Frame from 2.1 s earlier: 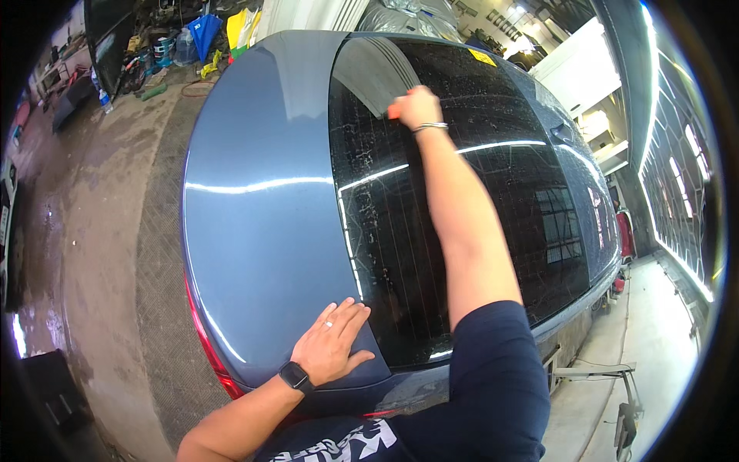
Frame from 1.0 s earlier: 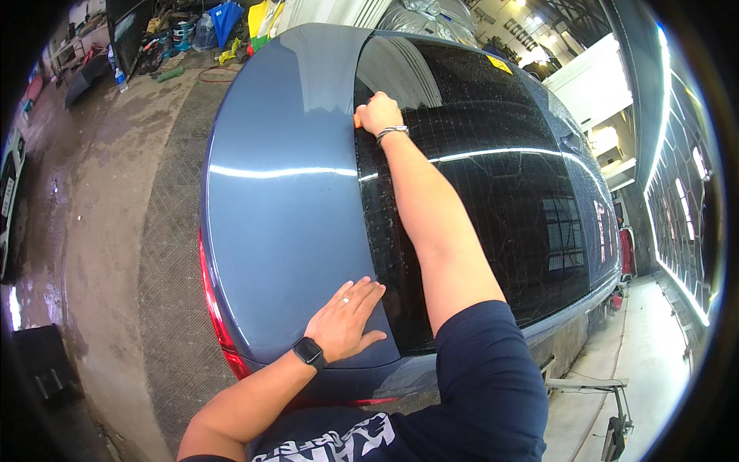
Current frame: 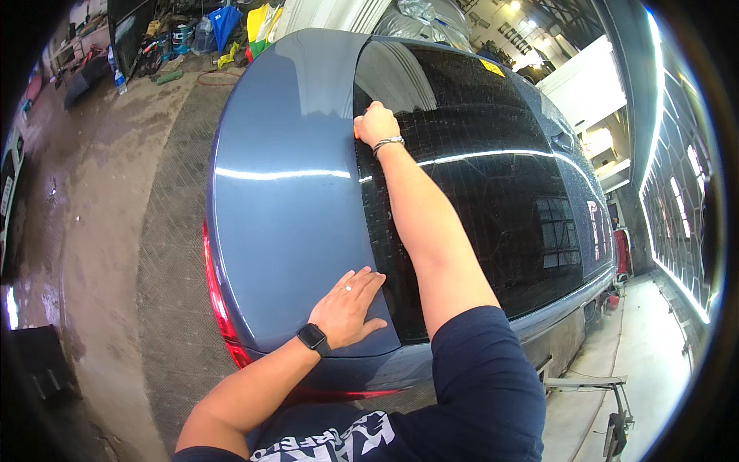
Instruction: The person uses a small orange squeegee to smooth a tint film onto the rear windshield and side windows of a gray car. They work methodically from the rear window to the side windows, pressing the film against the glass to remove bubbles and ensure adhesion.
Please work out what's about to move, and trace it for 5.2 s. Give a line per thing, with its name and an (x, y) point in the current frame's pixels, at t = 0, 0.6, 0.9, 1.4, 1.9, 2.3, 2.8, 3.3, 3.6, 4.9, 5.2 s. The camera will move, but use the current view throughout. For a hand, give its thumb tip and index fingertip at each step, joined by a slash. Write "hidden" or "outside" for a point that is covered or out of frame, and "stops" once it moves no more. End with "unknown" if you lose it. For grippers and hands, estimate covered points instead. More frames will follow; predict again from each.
small orange squeegee: (358, 127) (363, 132) (404, 134) (410, 138) (421, 143) (418, 146) (405, 149) (398, 153) (374, 163) (420, 173) (369, 176)
right hand: (363, 120)/(373, 114) (372, 123)/(379, 118) (410, 126)/(422, 121) (414, 129)/(427, 125) (427, 135)/(438, 130) (424, 136)/(435, 132) (411, 140)/(421, 134) (405, 145)/(416, 140) (380, 154)/(391, 148) (425, 166)/(436, 160) (374, 169)/(386, 160)

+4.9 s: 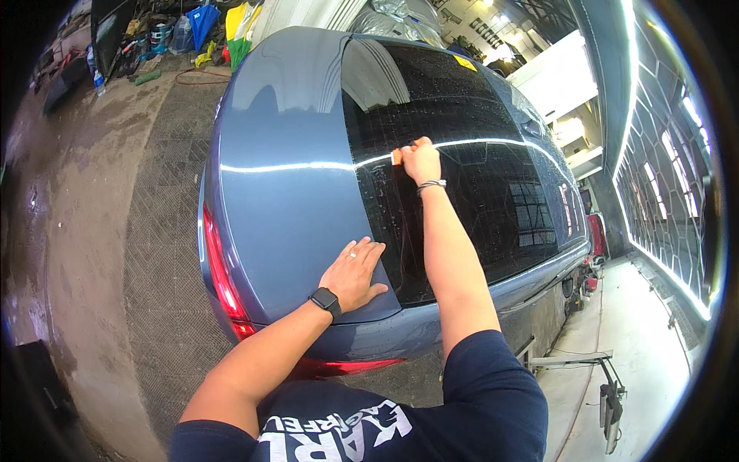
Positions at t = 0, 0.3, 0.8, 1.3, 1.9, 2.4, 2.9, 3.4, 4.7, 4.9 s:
small orange squeegee: (400, 155) (354, 159) (356, 170) (358, 171) (376, 177) (393, 174) (401, 185) (405, 187) (393, 207) (399, 213)
right hand: (404, 149)/(414, 144) (359, 153)/(369, 144) (361, 163)/(371, 154) (362, 164)/(372, 158) (383, 168)/(394, 163) (400, 168)/(410, 164) (410, 177)/(418, 174) (414, 177)/(421, 175) (400, 201)/(410, 196) (406, 206)/(415, 202)

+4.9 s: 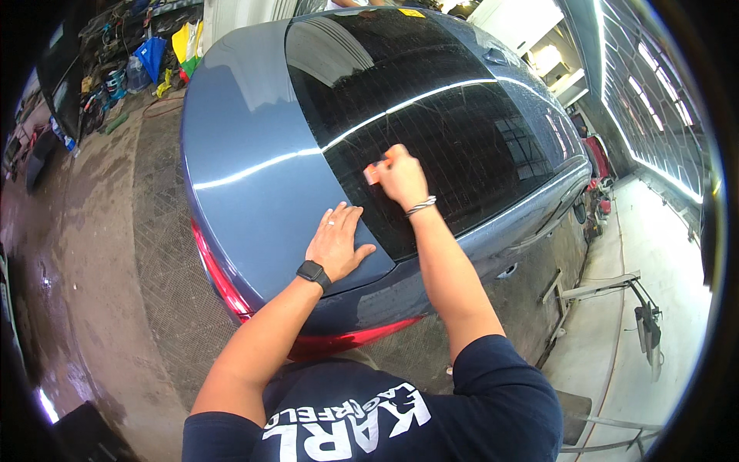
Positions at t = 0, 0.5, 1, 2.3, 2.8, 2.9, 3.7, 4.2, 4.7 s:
small orange squeegee: (375, 172) (375, 179) (370, 197) (343, 180) (420, 181) (442, 203) (502, 246) (516, 271) (520, 292)
left hand: (371, 247)/(359, 209) (371, 248)/(357, 225) (370, 247)/(355, 228) (367, 247)/(351, 229) (373, 225)/(341, 188) (378, 203)/(340, 170) (409, 267)/(374, 232) (322, 139)/(301, 125) (324, 112)/(289, 100)
right hand: (380, 164)/(389, 157) (383, 171)/(390, 166) (380, 186)/(387, 180) (351, 166)/(359, 158) (423, 179)/(426, 178) (450, 199)/(451, 199) (510, 246)/(507, 242) (523, 272)/(520, 268) (523, 294)/(524, 292)

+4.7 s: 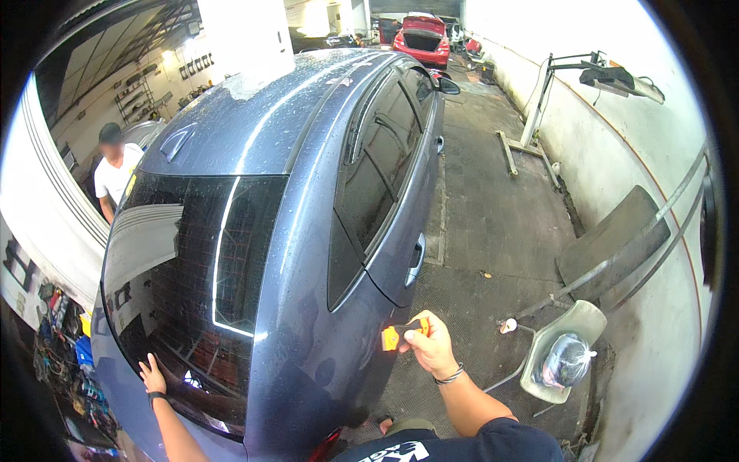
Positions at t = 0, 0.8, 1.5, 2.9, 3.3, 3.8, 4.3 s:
small orange squeegee: (400, 335) (217, 205) (213, 178) (173, 171) (170, 171) (225, 177) (242, 173)
left hand: (150, 354)/(138, 361) (268, 443)/(232, 428) (273, 448)/(240, 435) (273, 448)/(239, 433) stops
right hand: (406, 333)/(409, 324) (223, 208)/(229, 194) (211, 181)/(221, 170) (172, 172)/(178, 161) (168, 171)/(173, 162) (224, 178)/(232, 168) (241, 177)/(249, 165)

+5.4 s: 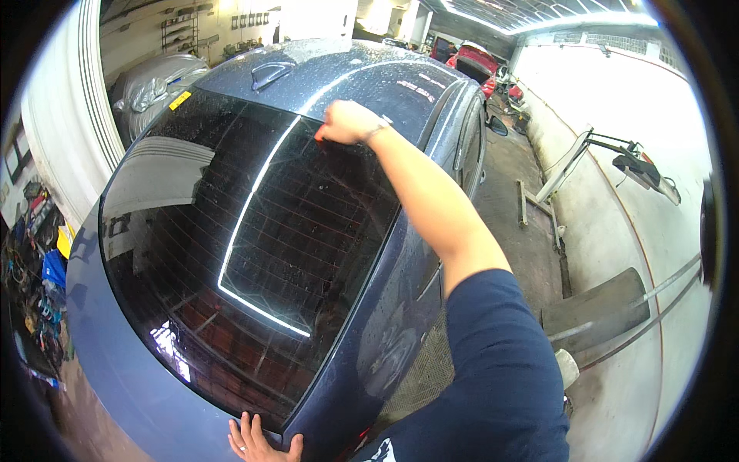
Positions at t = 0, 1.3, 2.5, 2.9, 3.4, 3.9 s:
small orange squeegee: (321, 134) (234, 115) (221, 112) (279, 141) (318, 159) (214, 120)
left hand: (299, 436)/(254, 417) (303, 437)/(259, 418) (317, 440)/(267, 417) (315, 434)/(265, 419) (314, 434)/(266, 415) (324, 438)/(273, 424)
right hand: (321, 136)/(332, 128) (237, 111)/(245, 104) (220, 108)/(229, 101) (275, 147)/(292, 134) (317, 163)/(328, 152) (210, 116)/(217, 110)

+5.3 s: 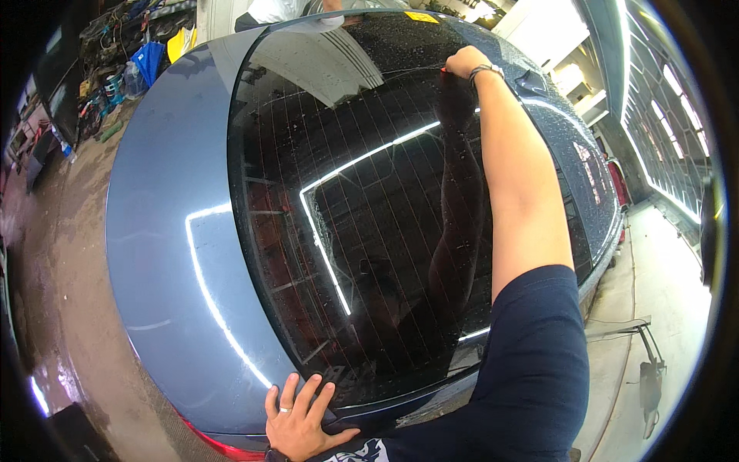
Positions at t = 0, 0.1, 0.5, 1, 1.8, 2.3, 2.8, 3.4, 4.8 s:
small orange squeegee: (446, 69) (444, 67) (522, 206) (492, 157) (495, 178) (495, 201) (420, 71) (513, 304) (496, 321)
left hand: (357, 433)/(327, 393) (357, 432)/(326, 392) (355, 427)/(328, 385) (355, 431)/(331, 384) (355, 429)/(330, 382) (356, 427)/(330, 380) (360, 431)/(329, 385) (358, 426)/(331, 380) (358, 426)/(331, 378)
right hand: (449, 62)/(454, 63) (449, 64)/(454, 64) (521, 211)/(530, 206) (496, 156)/(504, 155) (496, 182)/(508, 179) (500, 204)/(508, 200) (422, 65)/(427, 65) (511, 310)/(521, 300) (493, 326)/(507, 318)

